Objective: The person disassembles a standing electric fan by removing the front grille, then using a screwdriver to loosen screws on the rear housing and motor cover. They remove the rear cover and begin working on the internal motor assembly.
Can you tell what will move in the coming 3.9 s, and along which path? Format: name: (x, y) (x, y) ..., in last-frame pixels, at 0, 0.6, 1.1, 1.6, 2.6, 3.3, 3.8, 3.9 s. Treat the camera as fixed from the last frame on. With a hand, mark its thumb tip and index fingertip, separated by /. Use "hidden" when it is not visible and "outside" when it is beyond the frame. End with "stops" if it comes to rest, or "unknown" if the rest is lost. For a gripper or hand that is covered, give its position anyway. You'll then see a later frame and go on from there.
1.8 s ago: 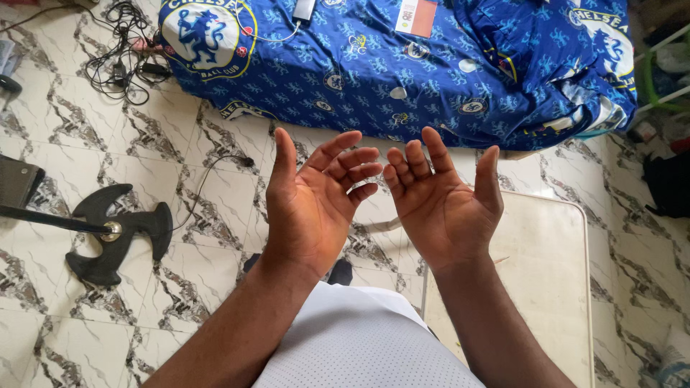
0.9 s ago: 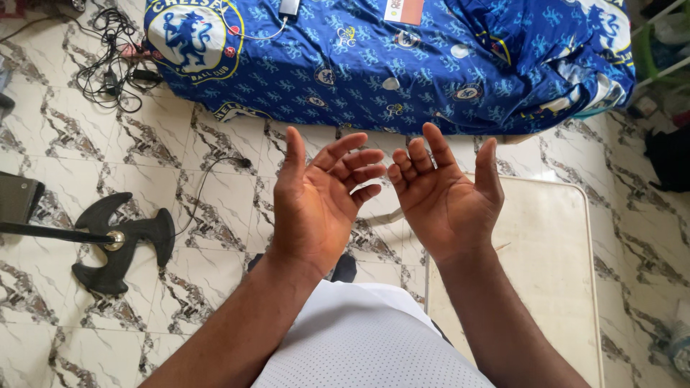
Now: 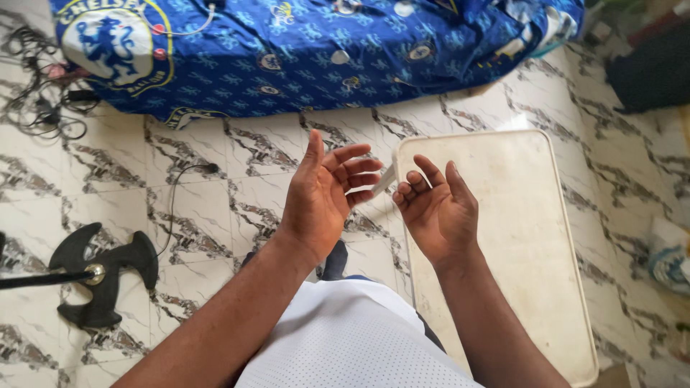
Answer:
black standing electric fan: (93, 275) (93, 275) (93, 275) (93, 275) outside outside outside outside
left hand: (307, 134)/(365, 150) (13, 152)/(102, 116) outside outside outside outside outside outside
right hand: (454, 161)/(418, 158) (218, 76)/(192, 91) outside outside outside outside outside outside

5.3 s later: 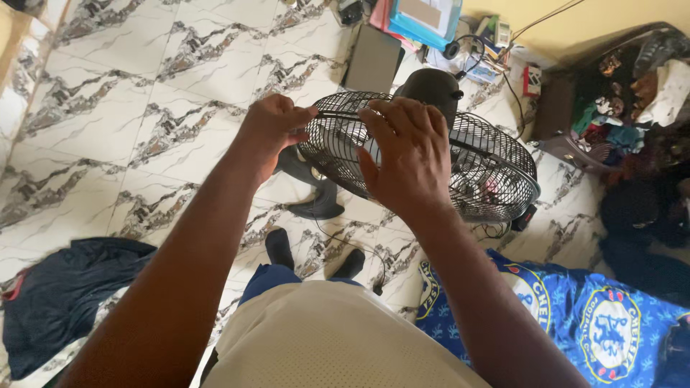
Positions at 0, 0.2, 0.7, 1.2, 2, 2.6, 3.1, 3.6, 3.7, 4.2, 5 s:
round wire front grille with yellow cap: (415, 181) (415, 177) (418, 175) (419, 171) (406, 172) (403, 176) (419, 183) (424, 184) (421, 183) (414, 187) (343, 162)
black standing electric fan: (426, 129) (423, 125) (420, 124) (419, 120) (404, 120) (402, 120) (407, 133) (415, 135) (411, 134) (410, 135) (365, 113)
left hand: (315, 110)/(292, 114) (319, 117)/(311, 111) (326, 133)/(314, 118) (318, 132)/(302, 118) (313, 134)/(304, 120) (320, 138)/(304, 120) (279, 139)/(286, 144) (296, 150)/(297, 156) (296, 147)/(294, 152) (273, 142)/(272, 149) (530, 192)/(558, 163)
right hand: (361, 148)/(364, 115) (356, 149)/(356, 119) (355, 150)/(371, 127) (382, 158)/(395, 128) (444, 154)/(463, 148) (399, 161)/(408, 145) (308, 157)/(303, 138) (309, 166)/(301, 144) (311, 173)/(303, 149) (308, 175)/(314, 145) (469, 171)/(461, 167)

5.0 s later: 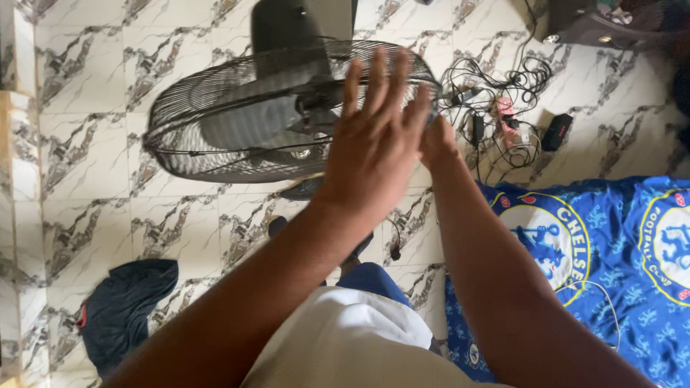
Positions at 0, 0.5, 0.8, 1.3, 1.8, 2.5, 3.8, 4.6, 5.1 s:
round wire front grille with yellow cap: (291, 142) (326, 108) (326, 100) (315, 122) (366, 147) (369, 166) (356, 160) (293, 127) (233, 119)
black standing electric fan: (293, 84) (302, 75) (306, 71) (293, 74) (323, 93) (328, 113) (305, 94) (287, 75) (287, 75)
left hand: (418, 124)/(430, 79) (406, 112)/(424, 78) (409, 106)/(432, 72) (405, 124)/(426, 102) (463, 159)/(487, 134) (456, 165)/(463, 145) (484, 177)/(498, 154) (316, 140)/(254, 88) (314, 122)/(259, 73)
right hand: (427, 109)/(417, 108) (410, 115)/(402, 119) (403, 114)/(397, 117) (406, 112)/(397, 115) (421, 123)/(409, 115) (408, 147)/(401, 147) (374, 147)/(376, 142) (400, 155)/(396, 155) (398, 134)/(388, 133)

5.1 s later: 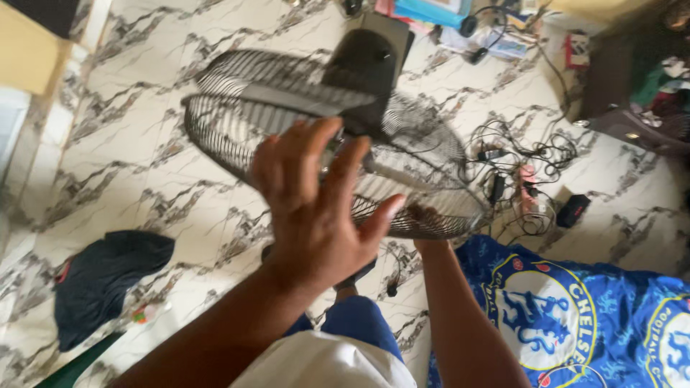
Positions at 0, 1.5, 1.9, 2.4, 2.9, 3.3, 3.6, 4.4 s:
round wire front grille with yellow cap: (329, 178) (164, 189) (177, 184) (205, 180) (217, 172) (212, 148) stops
left hand: (399, 196)/(360, 138) (196, 243)/(191, 246) (229, 232)/(228, 240) (252, 227)/(248, 231) (259, 222)/(263, 221) (257, 226)/(265, 228) (239, 239)/(245, 235) outside
right hand: (428, 196)/(418, 192) (283, 186)/(296, 193) (269, 212)/(282, 200) (282, 199)/(289, 189) (296, 194)/(303, 194) (283, 214)/(293, 199) (254, 242)/(261, 228) outside

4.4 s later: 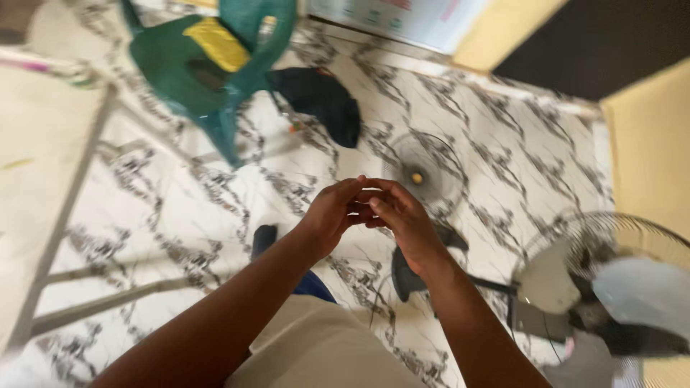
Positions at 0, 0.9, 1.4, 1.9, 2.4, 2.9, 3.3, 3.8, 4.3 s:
black standing electric fan: (598, 307) (598, 307) (598, 307) (598, 307) (598, 307) (598, 307) (598, 307) (598, 307) outside
small clear-handled screwdriver: hidden (93, 264) (87, 255) (222, 111) (637, 289) outside outside outside outside
left hand: (360, 177)/(375, 189) (114, 257)/(118, 276) (108, 252)/(119, 255) (238, 141)/(248, 142) (595, 345)/(576, 346) outside outside outside outside
right hand: (374, 199)/(366, 184) (130, 253)/(122, 242) (132, 230)/(127, 218) (259, 173)/(253, 150) (631, 340)/(622, 314) outside outside outside outside

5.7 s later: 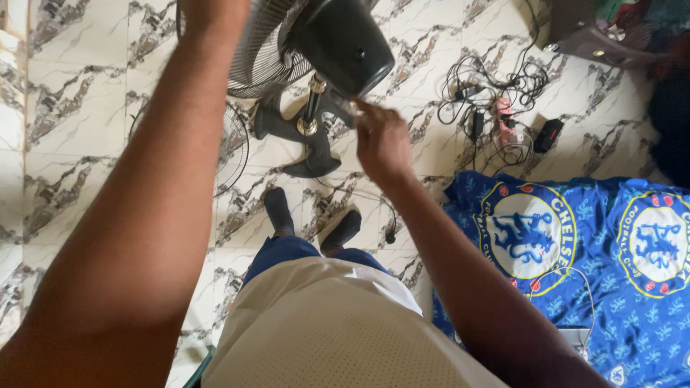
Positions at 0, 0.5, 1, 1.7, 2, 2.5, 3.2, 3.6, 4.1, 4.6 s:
black standing electric fan: hidden (334, 47) (342, 47) (330, 26) (327, 20) stops
small clear-handled screwdriver: (351, 110) (340, 91) (357, 101) (346, 93) (345, 94) (344, 95) (331, 97) (327, 88) (324, 98) (333, 103)
right hand: (364, 116)/(360, 95) (353, 110)/(353, 79) (362, 118)/(364, 93) (357, 101)/(356, 87) (350, 96)/(352, 85) (336, 87)/(343, 72) (334, 95)/(339, 86) (324, 85)/(340, 81) (337, 102)/(324, 80) (333, 98)/(353, 108)

